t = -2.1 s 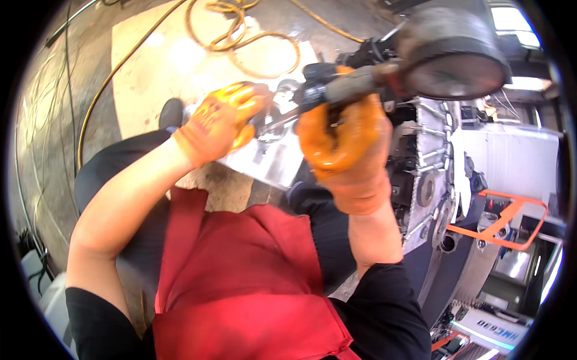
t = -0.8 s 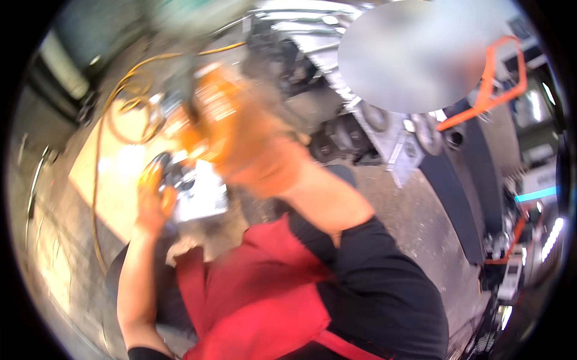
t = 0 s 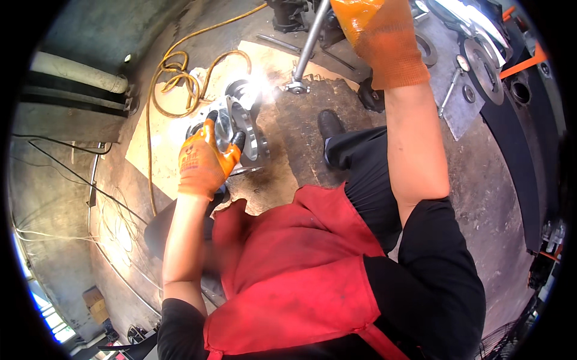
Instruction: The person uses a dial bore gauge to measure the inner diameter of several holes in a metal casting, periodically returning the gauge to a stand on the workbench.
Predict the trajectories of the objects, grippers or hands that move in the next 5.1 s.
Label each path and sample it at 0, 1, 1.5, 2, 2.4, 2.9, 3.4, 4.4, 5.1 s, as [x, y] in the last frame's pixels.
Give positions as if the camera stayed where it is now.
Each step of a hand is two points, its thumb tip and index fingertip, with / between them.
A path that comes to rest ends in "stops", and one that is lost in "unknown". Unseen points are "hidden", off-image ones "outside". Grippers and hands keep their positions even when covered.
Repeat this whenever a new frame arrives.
silver metal casting with bored holes: [233, 130] [235, 130] [231, 130] [225, 126] [220, 126] [218, 124] [223, 127] [223, 124] [201, 160]
slim dial bore gauge: [325, 11] [430, 79] [437, 67] [442, 66] stops
long dial bore gauge with grey handle: hidden outside outside outside outside outside outside outside [270, 109]
left hand: [230, 150]/[208, 123] [223, 170]/[214, 142] [229, 174]/[216, 145] [234, 173]/[223, 148] [235, 173]/[224, 148] [235, 170]/[221, 147] [239, 169]/[227, 145] [240, 147]/[220, 123] [171, 180]/[161, 168]
right hand: outside [433, 60]/[435, 64] [435, 37]/[442, 42] [375, 9]/[384, 12] [401, 21]/[407, 23] outside outside outside [268, 102]/[268, 100]

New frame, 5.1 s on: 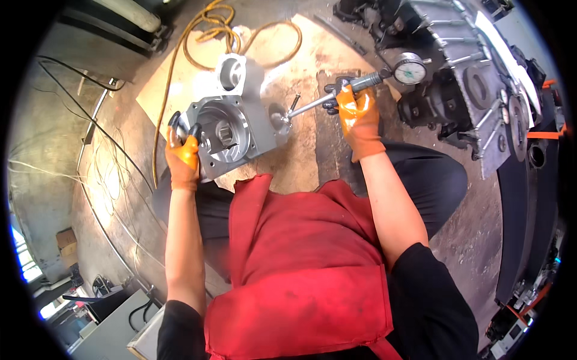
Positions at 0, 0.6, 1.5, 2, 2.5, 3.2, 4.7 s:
silver metal casting with bored holes: [234, 121] [232, 125] [235, 127] [235, 128] [235, 133] [236, 132] [232, 141]
long dial bore gauge with grey handle: [343, 92] [320, 111] [320, 116] stops
left hand: [194, 135]/[184, 118] [190, 148]/[172, 137] [191, 143]/[171, 140] [187, 146]/[174, 137] [177, 150]/[174, 148] [182, 148]/[178, 146] [172, 172]/[169, 160]
right hand: [342, 84]/[340, 82] [325, 104]/[323, 108] [325, 111]/[321, 115] [326, 109]/[321, 115] [322, 108]/[318, 115] stops

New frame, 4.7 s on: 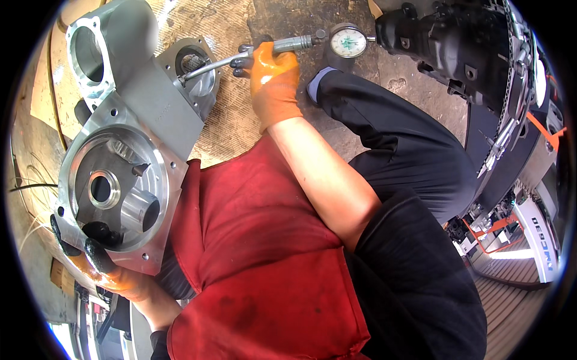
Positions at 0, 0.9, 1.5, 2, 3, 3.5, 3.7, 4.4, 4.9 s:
silver metal casting with bored holes: [135, 135] [109, 126] [110, 130] [115, 127] [113, 131] [111, 129] [112, 128] [114, 126] [96, 128]
long dial bore gauge with grey handle: [257, 52] [269, 48] [260, 33] [253, 29] [242, 27] [243, 26] [241, 27] [244, 27] hidden
left hand: [95, 238]/[83, 228] [50, 222]/[46, 197] [51, 223]/[48, 197] [51, 221]/[50, 197] [54, 223]/[50, 200] [54, 224]/[50, 200] [55, 225]/[48, 202] [55, 234]/[48, 205] [73, 214]/[47, 189]
right hand: [261, 41]/[256, 50] [275, 37]/[271, 41] [263, 22]/[255, 25] [248, 19]/[249, 26] [246, 15]/[246, 31] [242, 17]/[236, 24] [240, 14]/[239, 23] [237, 23]/[241, 30] unknown

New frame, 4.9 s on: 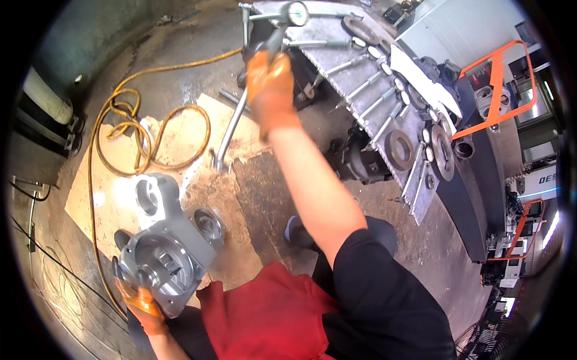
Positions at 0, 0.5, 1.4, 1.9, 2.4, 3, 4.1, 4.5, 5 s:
silver metal casting with bored holes: [167, 243] [177, 236] [196, 224] [198, 216] [201, 228] [197, 238] [194, 233] [198, 233] [198, 230]
long dial bore gauge with grey handle: [260, 72] [301, 28] [304, 25] [304, 25] [304, 25] [304, 25] hidden hidden hidden
medium dial bore gauge with dark handle: [323, 43] [323, 43] [323, 43] [343, 34] [464, 209] [265, 259] [231, 180] [225, 177] [221, 170]
left hand: [142, 280]/[120, 261] [171, 284]/[136, 265] [218, 280]/[187, 259] [226, 252]/[192, 231] [218, 243]/[182, 217] [223, 252]/[192, 224] [222, 264]/[207, 248] stops
right hand: [254, 57]/[261, 60] [306, 33]/[307, 32] [355, 27]/[344, 33] [338, 37]/[342, 43] [330, 112]/[332, 108] [258, 184]/[259, 166] [237, 189]/[228, 185] [226, 185]/[235, 182] [220, 182]/[227, 172]

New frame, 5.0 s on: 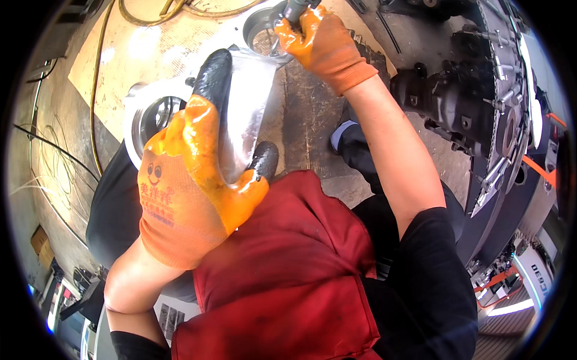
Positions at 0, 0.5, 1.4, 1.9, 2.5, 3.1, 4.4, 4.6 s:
silver metal casting with bored holes: [216, 90] [219, 93] [219, 94] [221, 96] [226, 114] [227, 120] [234, 114] [236, 103]
medium dial bore gauge with dark handle: [294, 11] [290, 16] [291, 19] [292, 21] [335, 47] [329, 50] [298, 34] [291, 32]
left hand: [235, 166]/[218, 126] [237, 161]/[219, 111] [243, 161]/[218, 122] [236, 160]/[222, 103] [195, 178]/[199, 107] [197, 170]/[195, 103] [190, 171]/[189, 88] [195, 174]/[194, 99]
right hand: [280, 32]/[297, 23] [283, 33]/[280, 9] [283, 35]/[294, 22] [279, 40]/[290, 23] [323, 68]/[323, 44] [315, 72]/[317, 67] [293, 53]/[299, 40] [283, 53]/[291, 25]

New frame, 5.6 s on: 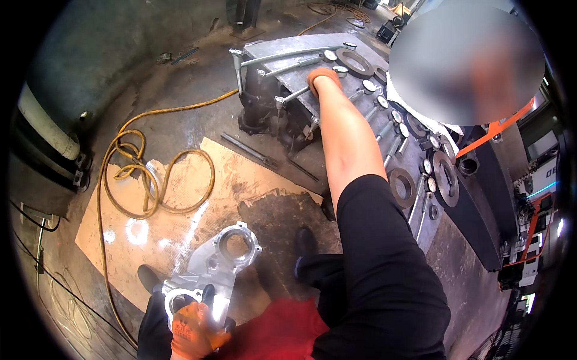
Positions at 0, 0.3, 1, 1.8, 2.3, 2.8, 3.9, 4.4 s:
silver metal casting with bored holes: [212, 274] [211, 273] [212, 278] [218, 294] [216, 298] [215, 297] [219, 295] [213, 284]
short dial bore gauge: hidden [323, 121] [342, 97] [275, 239] [251, 226] [248, 230] [243, 223] [335, 101]
left hand: [222, 330]/[207, 320] [223, 333]/[207, 321] [223, 322]/[202, 296] [222, 312]/[199, 281] [217, 311]/[198, 283] [214, 312]/[197, 282] [213, 315]/[199, 289] [215, 319]/[195, 292]
right hand: [316, 91]/[319, 84] [321, 86]/[323, 82] [346, 82]/[351, 89] [271, 257]/[269, 245] [246, 248]/[256, 241] [245, 245]/[255, 238] [232, 247]/[235, 229] [332, 97]/[334, 98]

